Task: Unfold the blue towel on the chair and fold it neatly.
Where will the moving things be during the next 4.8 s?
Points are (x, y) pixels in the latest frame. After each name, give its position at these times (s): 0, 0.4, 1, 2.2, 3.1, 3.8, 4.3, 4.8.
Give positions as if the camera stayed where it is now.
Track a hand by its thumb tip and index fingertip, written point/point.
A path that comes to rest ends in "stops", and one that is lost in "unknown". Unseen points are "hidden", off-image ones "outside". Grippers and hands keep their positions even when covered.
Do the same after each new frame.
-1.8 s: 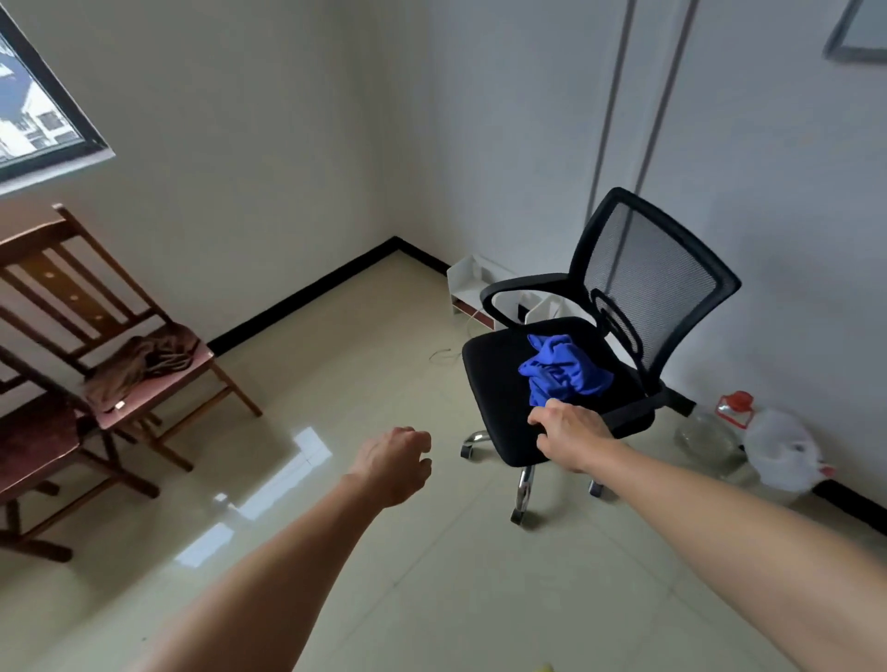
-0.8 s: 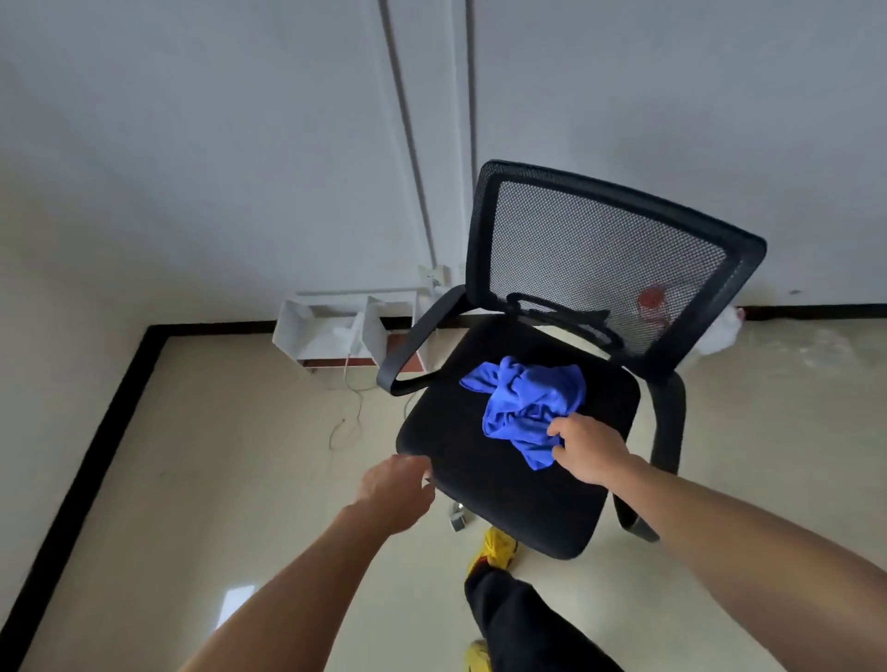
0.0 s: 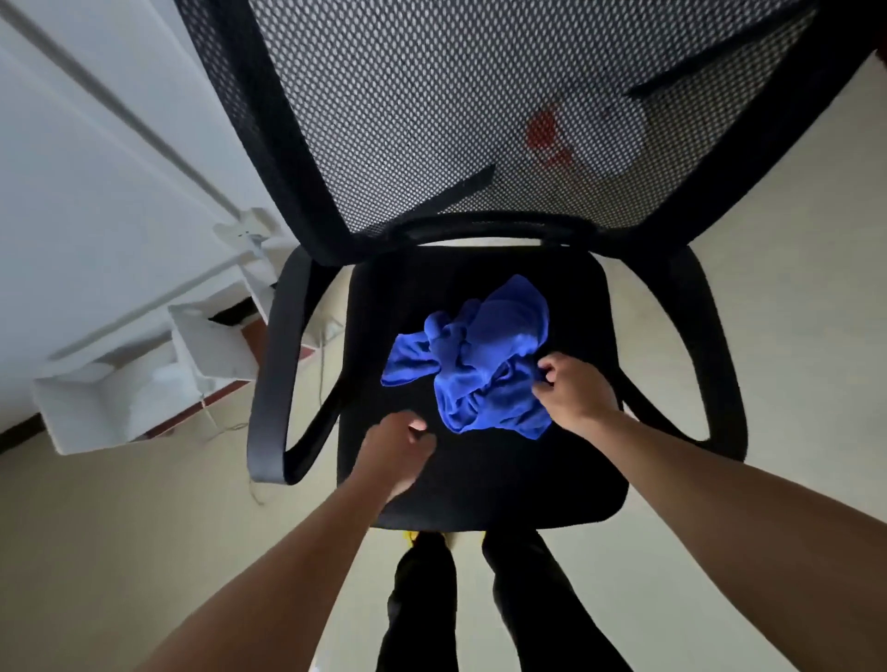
blue towel: (480, 360) (484, 378) (473, 433) (483, 404) (484, 392) (486, 386) (489, 396) (485, 406)
left hand: (431, 437)/(424, 427) (466, 405)/(454, 416) (438, 416)/(427, 416) (365, 325)/(371, 291) (400, 303)/(379, 301) (419, 406)/(405, 408) (415, 465)/(391, 469) (385, 447)/(373, 449)
right hand: (537, 384)/(540, 368) (508, 474)/(517, 475) (502, 373)/(514, 369) (576, 306)/(579, 315) (561, 304)/(586, 328) (564, 395)/(587, 421) (575, 450)/(603, 480) (593, 429)/(595, 452)

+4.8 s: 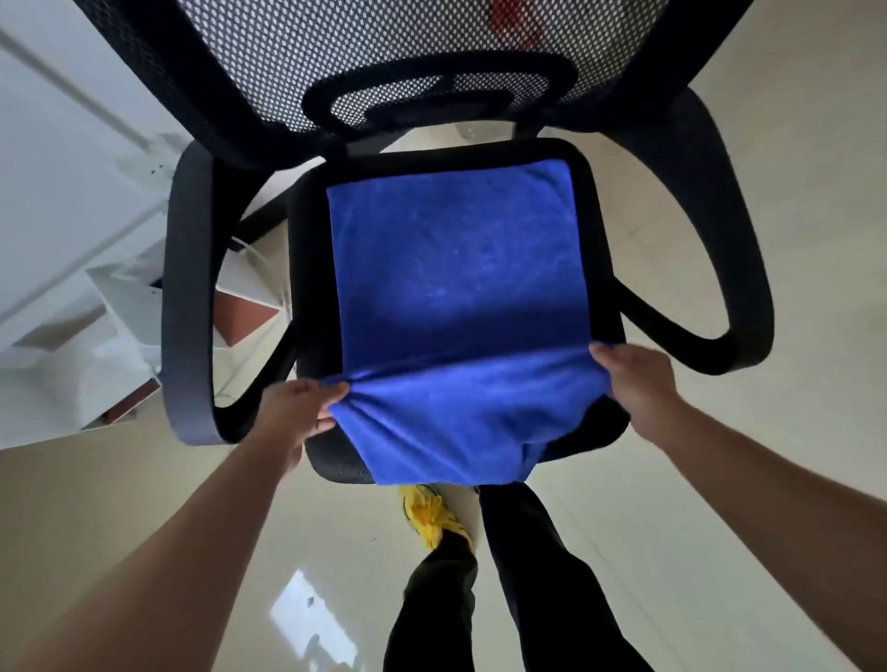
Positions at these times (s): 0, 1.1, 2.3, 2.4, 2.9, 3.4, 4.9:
blue towel: (463, 333) (453, 317) (470, 345) (471, 373) (492, 533) (520, 613) (482, 354)
left hand: (349, 392)/(333, 396) (377, 434)/(372, 436) (380, 501)/(380, 502) (378, 531)/(373, 542) outside outside (345, 237)/(351, 240)
right hand: (590, 342)/(595, 369) (530, 331)/(539, 331) (619, 444)/(621, 444) (629, 489)/(619, 490) outside outside (588, 214)/(588, 220)

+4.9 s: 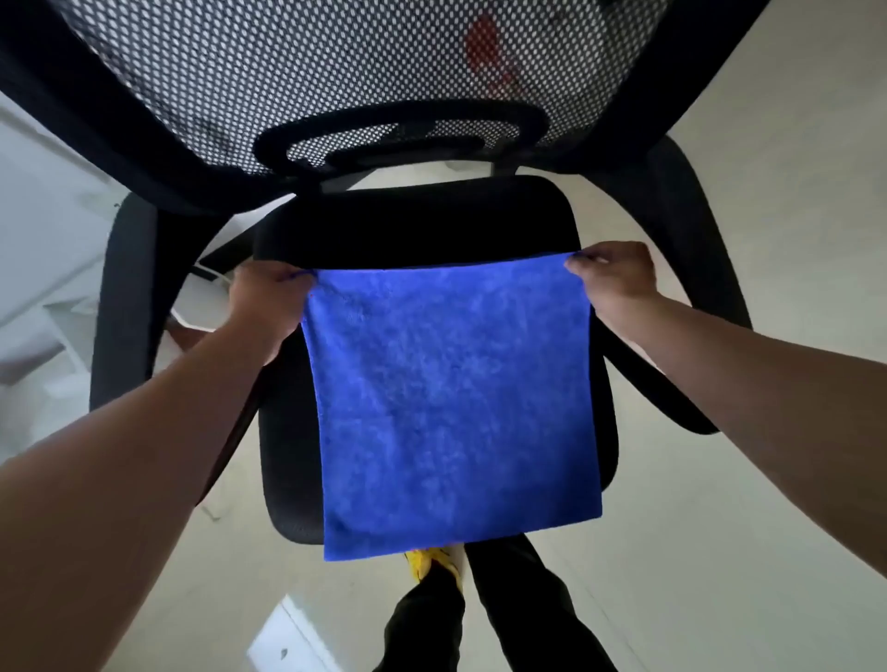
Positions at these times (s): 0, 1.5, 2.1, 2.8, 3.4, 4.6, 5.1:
blue towel: (457, 405) (450, 399) (452, 430) (459, 456) (460, 398) stops
left hand: (312, 281)/(318, 285) (369, 557)/(358, 565) (339, 577)/(336, 578) (280, 512)/(277, 517) (322, 344)/(327, 334) (430, 438)/(423, 372) (434, 445)/(435, 334)
right hand: (566, 257)/(566, 263) (577, 501)/(589, 497) (598, 536)/(604, 535) (630, 437)/(634, 451) (573, 307)/(571, 306) (551, 380)/(575, 380) (550, 373)/(564, 377)

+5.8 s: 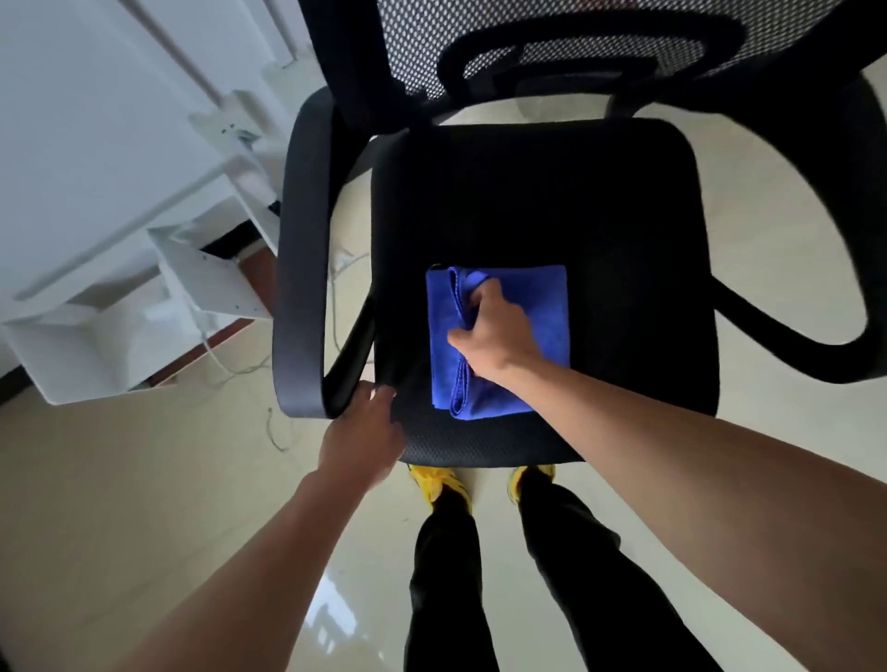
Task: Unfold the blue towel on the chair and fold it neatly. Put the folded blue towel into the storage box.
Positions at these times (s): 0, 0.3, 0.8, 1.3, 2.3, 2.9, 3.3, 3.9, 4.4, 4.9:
blue towel: (496, 339) (490, 343) (494, 335) (494, 336) (535, 348) (530, 366) (519, 359) (518, 399) (773, 521) outside
left hand: (392, 421)/(389, 388) (398, 416)/(398, 389) (455, 382)/(457, 289) (461, 383)/(458, 295) (498, 320)/(497, 307) (486, 357)/(514, 332) (483, 358)/(507, 320) (481, 372)/(503, 350) (704, 510)/(732, 449) outside
right hand: (456, 327)/(473, 300) (454, 324)/(458, 301) (546, 259)/(543, 252) (572, 365)/(581, 364) (577, 429)/(578, 389) (593, 429)/(576, 407) (562, 426)/(564, 396) (533, 424)/(558, 394) (814, 582)/(829, 528) outside

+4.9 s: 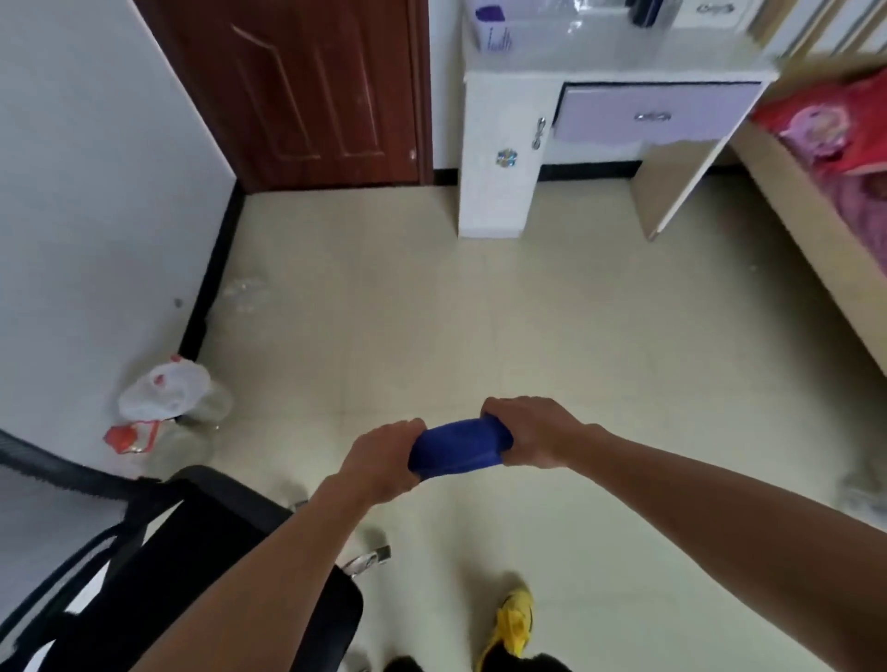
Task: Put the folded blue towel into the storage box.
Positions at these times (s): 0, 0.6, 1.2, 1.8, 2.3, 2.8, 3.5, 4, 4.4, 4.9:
blue towel: (460, 446) (529, 163) (594, 25) outside outside outside (527, 2) (525, 2) (524, 3) outside
left hand: (424, 467)/(422, 443) (488, 186)/(490, 170) (561, 50)/(559, 36) outside outside (522, 12)/(516, 14) (526, 17)/(529, 23) (512, 22)/(514, 25) (514, 23)/(515, 31) (502, 8)/(497, 15)
right hand: (505, 452)/(492, 429) (566, 176)/(563, 162) (621, 39)/(617, 27) outside outside (521, 2)/(510, 7) (523, 12)/(509, 13) (527, 29)/(533, 31) (533, 24)/(528, 27) outside

